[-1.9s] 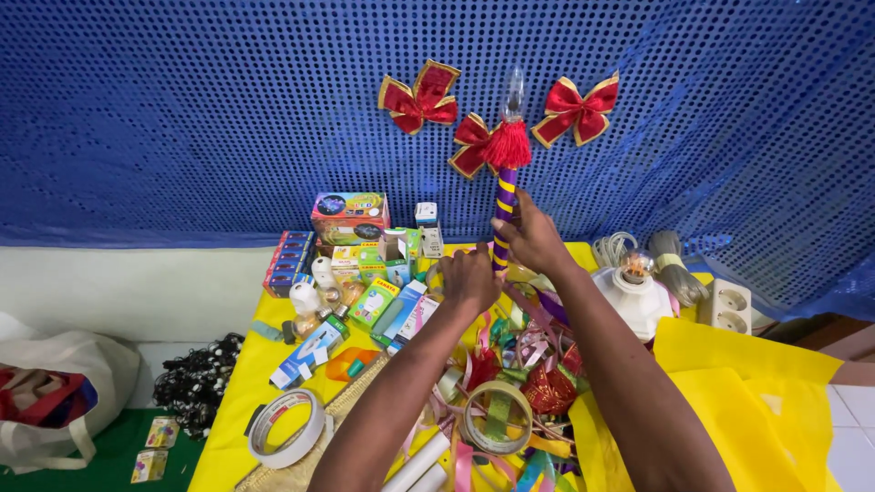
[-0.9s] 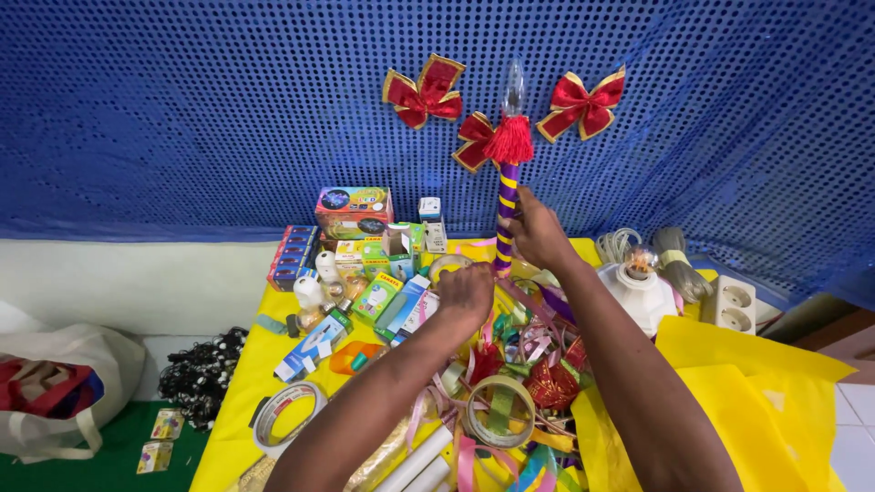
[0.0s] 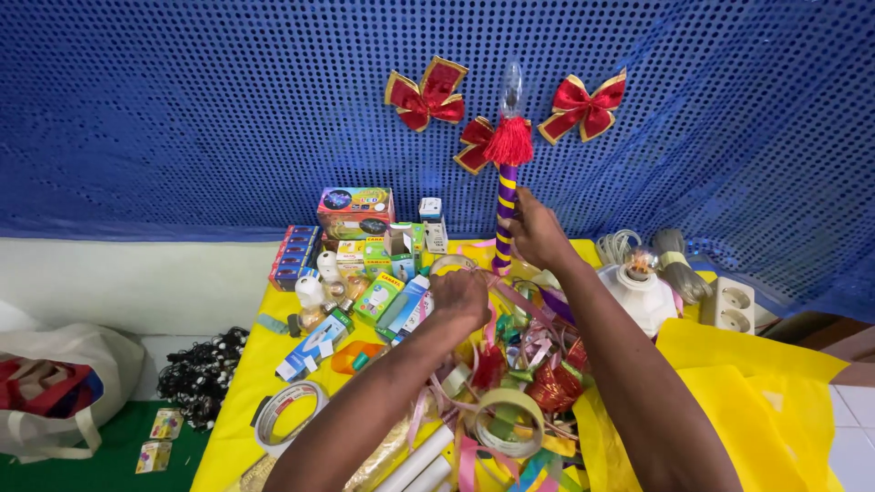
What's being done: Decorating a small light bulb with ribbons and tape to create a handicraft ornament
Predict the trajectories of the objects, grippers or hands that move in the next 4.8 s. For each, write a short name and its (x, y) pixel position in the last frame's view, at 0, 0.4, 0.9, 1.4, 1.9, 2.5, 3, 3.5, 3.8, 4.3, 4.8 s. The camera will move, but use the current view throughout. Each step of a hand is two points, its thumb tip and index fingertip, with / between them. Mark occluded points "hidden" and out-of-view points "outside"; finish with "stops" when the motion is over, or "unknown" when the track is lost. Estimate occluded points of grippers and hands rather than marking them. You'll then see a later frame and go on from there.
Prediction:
yellow fabric sheet: (749, 403) (749, 403) (749, 403) (749, 403) (749, 403) (749, 403) (713, 465) (703, 466) outside outside outside
left hand: (484, 304)/(475, 288) (487, 296)/(484, 288) (490, 287)/(486, 294) (518, 301)/(511, 284) (528, 306)/(522, 291) (639, 378)/(624, 366) (656, 479)/(662, 442) (659, 483)/(663, 443) (666, 445)/(657, 410) (648, 449)/(676, 430) (658, 441)/(646, 449)
right hand: (504, 221)/(501, 196) (500, 223)/(501, 195) (502, 221)/(519, 190) (540, 209)/(544, 179) (639, 260)/(632, 234) (747, 357)/(793, 315) (753, 365)/(813, 346) (753, 363)/(749, 353) (720, 417)/(709, 398) (713, 462)/(697, 446) (700, 454)/(709, 429)

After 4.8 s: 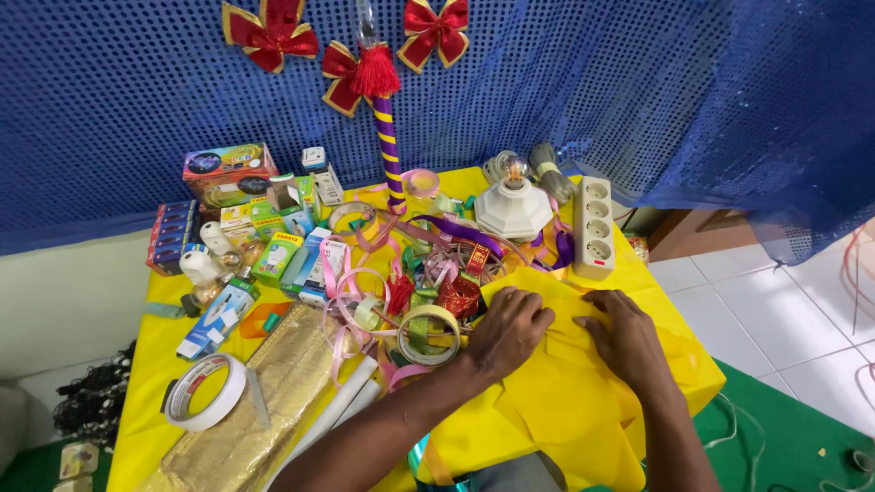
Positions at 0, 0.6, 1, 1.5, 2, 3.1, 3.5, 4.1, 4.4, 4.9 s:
yellow fabric sheet: (571, 376) (556, 378) (578, 367) (596, 390) (578, 405) (589, 394) (560, 395) stops
pinkish power cord with plug: hidden hidden hidden (559, 305) (555, 305) (601, 241) (596, 242) (594, 242) (598, 237) (614, 229)
left hand: (545, 314)/(538, 323) (545, 315)/(537, 319) (537, 313)/(544, 310) (510, 369)/(522, 366) (517, 380)/(520, 371) (520, 384)/(527, 375) (465, 194)/(461, 188) (563, 259)/(558, 202) (588, 280)/(612, 227) (525, 252)/(527, 239)
right hand: (580, 317)/(585, 296) (569, 320)/(578, 298) outside/(413, 459) (424, 448)/(416, 421) (561, 311)/(552, 294) (603, 236)/(593, 225) (599, 242)/(591, 229) (597, 244)/(590, 232) (596, 245)/(593, 238) (639, 230)/(624, 221)

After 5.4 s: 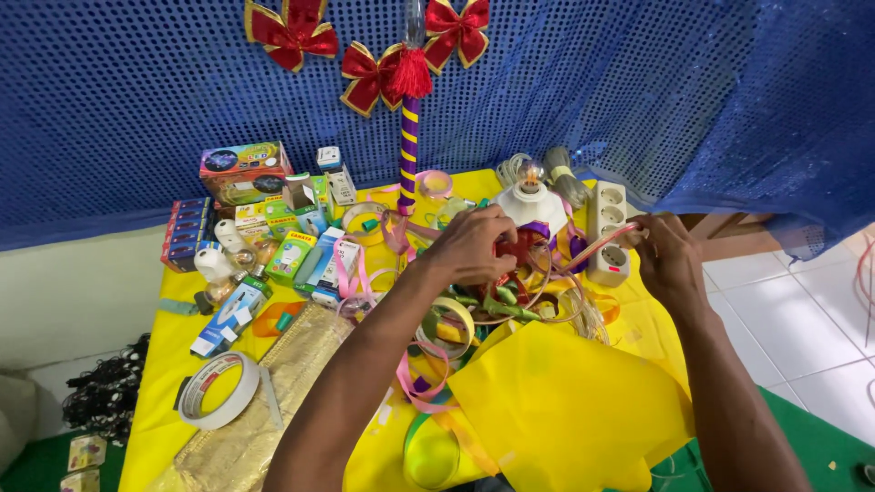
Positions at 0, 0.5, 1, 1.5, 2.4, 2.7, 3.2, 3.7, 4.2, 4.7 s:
pinkish power cord with plug: (629, 234) (626, 241) (617, 246) (616, 250) (615, 249) (615, 251) stops
left hand: (509, 260)/(510, 250) (524, 237)/(528, 217) (475, 196)/(467, 177) (422, 148)/(378, 121) (412, 152)/(400, 141) (413, 150)/(400, 140) (413, 150)/(401, 138) (411, 151)/(399, 144) (416, 151)/(404, 143) (419, 154)/(406, 140)
right hand: (633, 232)/(632, 222) (625, 242)/(630, 228) (616, 244)/(623, 233) (621, 250)/(625, 241) (622, 250)/(628, 246) (621, 249)/(629, 247) (622, 252)/(625, 244) (619, 249)/(625, 245) (615, 250)/(622, 255) (619, 250)/(621, 251)

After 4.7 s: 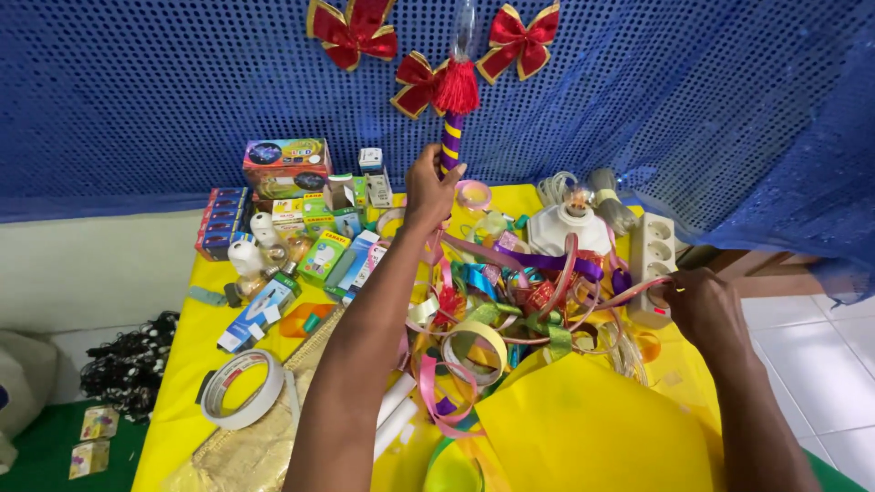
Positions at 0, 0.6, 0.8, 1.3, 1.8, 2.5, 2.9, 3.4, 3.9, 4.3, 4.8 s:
pinkish power cord with plug: (659, 291) (661, 291) (666, 291) (664, 287) (667, 290) (668, 290) (669, 290) (671, 287) (719, 289) (669, 329) (656, 344)
white power strip: (656, 262) (656, 262) (656, 262) (662, 263) stops
left hand: (464, 167)/(452, 151) (481, 148)/(456, 126) (655, 282)/(676, 257) (689, 345)/(668, 298) (670, 322)/(661, 298) (674, 312)/(669, 308) (673, 320)/(674, 306) (683, 324)/(675, 300) (697, 339)/(659, 288) (688, 425)/(658, 382) (580, 235)/(591, 230)
right hand: (664, 286)/(665, 287) (674, 286)/(678, 298) (677, 289)/(679, 300) (660, 295)/(667, 292) (662, 297)/(666, 289) (665, 294)/(666, 287) (671, 294)/(675, 294) (676, 291)/(682, 294) (704, 288)/(710, 283) (662, 326)/(660, 314) (644, 342)/(645, 331)

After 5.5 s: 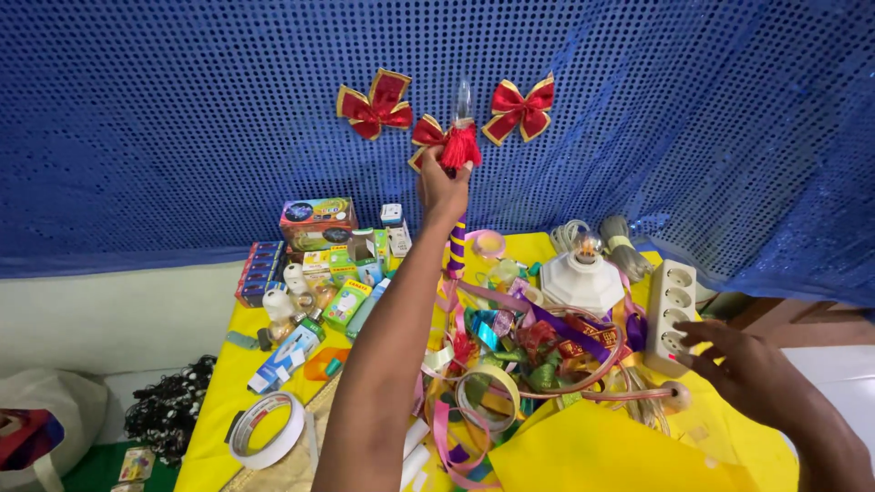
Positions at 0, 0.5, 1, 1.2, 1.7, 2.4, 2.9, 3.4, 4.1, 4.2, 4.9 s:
purple and yellow striped lamp stick with red tassel and bulb: (459, 167) (496, 205) (522, 220) (528, 220) (530, 221) (530, 223) (522, 225) stops
left hand: (469, 164)/(447, 148) (513, 214)/(490, 187) (523, 237)/(510, 213) (518, 239)/(508, 217) (521, 239)/(512, 220) (523, 246)/(513, 217) (536, 231)/(528, 200) (529, 236)/(524, 201) (512, 218)/(516, 209) (513, 217)/(514, 208) (495, 213)/(502, 212)
right hand: (695, 360)/(680, 334) (554, 219)/(555, 190) (545, 197)/(567, 160) (553, 198)/(573, 166) (553, 198)/(576, 163) (558, 200)/(581, 161) (545, 213)/(561, 192) (548, 207)/(564, 172) (529, 225)/(562, 168) stops

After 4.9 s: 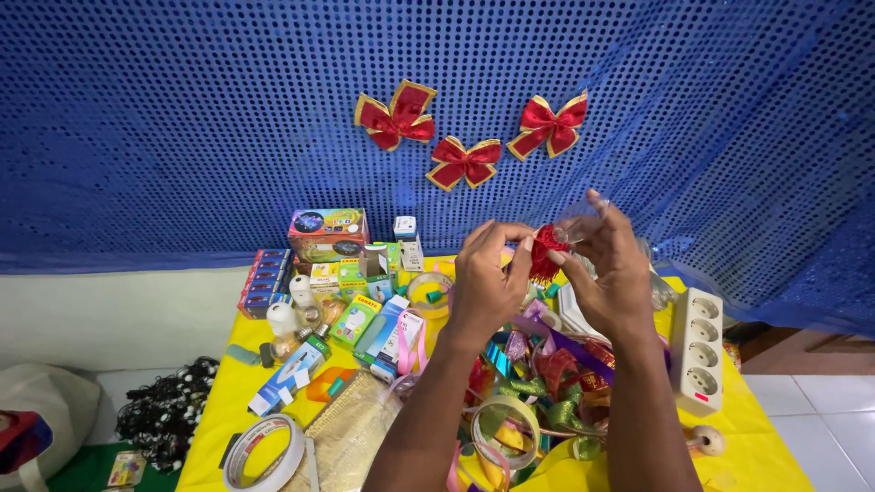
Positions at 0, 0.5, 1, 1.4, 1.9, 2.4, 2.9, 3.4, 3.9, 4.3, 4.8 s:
purple and yellow striped lamp stick with red tassel and bulb: (547, 251) (541, 252) (538, 253) (533, 259) (535, 262) (528, 257) (526, 252) stops
left hand: (526, 241)/(533, 240) (518, 236)/(525, 235) (508, 229)/(525, 227) (517, 233)/(540, 228) (528, 242)/(527, 226) (510, 237)/(509, 226) (501, 234)/(519, 223) (507, 235)/(507, 226) (488, 241)/(496, 228) (497, 250)/(502, 240) (494, 239)/(506, 220)
right hand: (556, 254)/(597, 193) (552, 255)/(589, 195) (556, 256)/(587, 198) (551, 263)/(575, 202) (549, 264)/(575, 205) (548, 261)/(577, 201) (528, 265)/(567, 201) (526, 266)/(560, 202) (526, 264)/(553, 210) (527, 259)/(549, 210) (526, 263)/(543, 221)

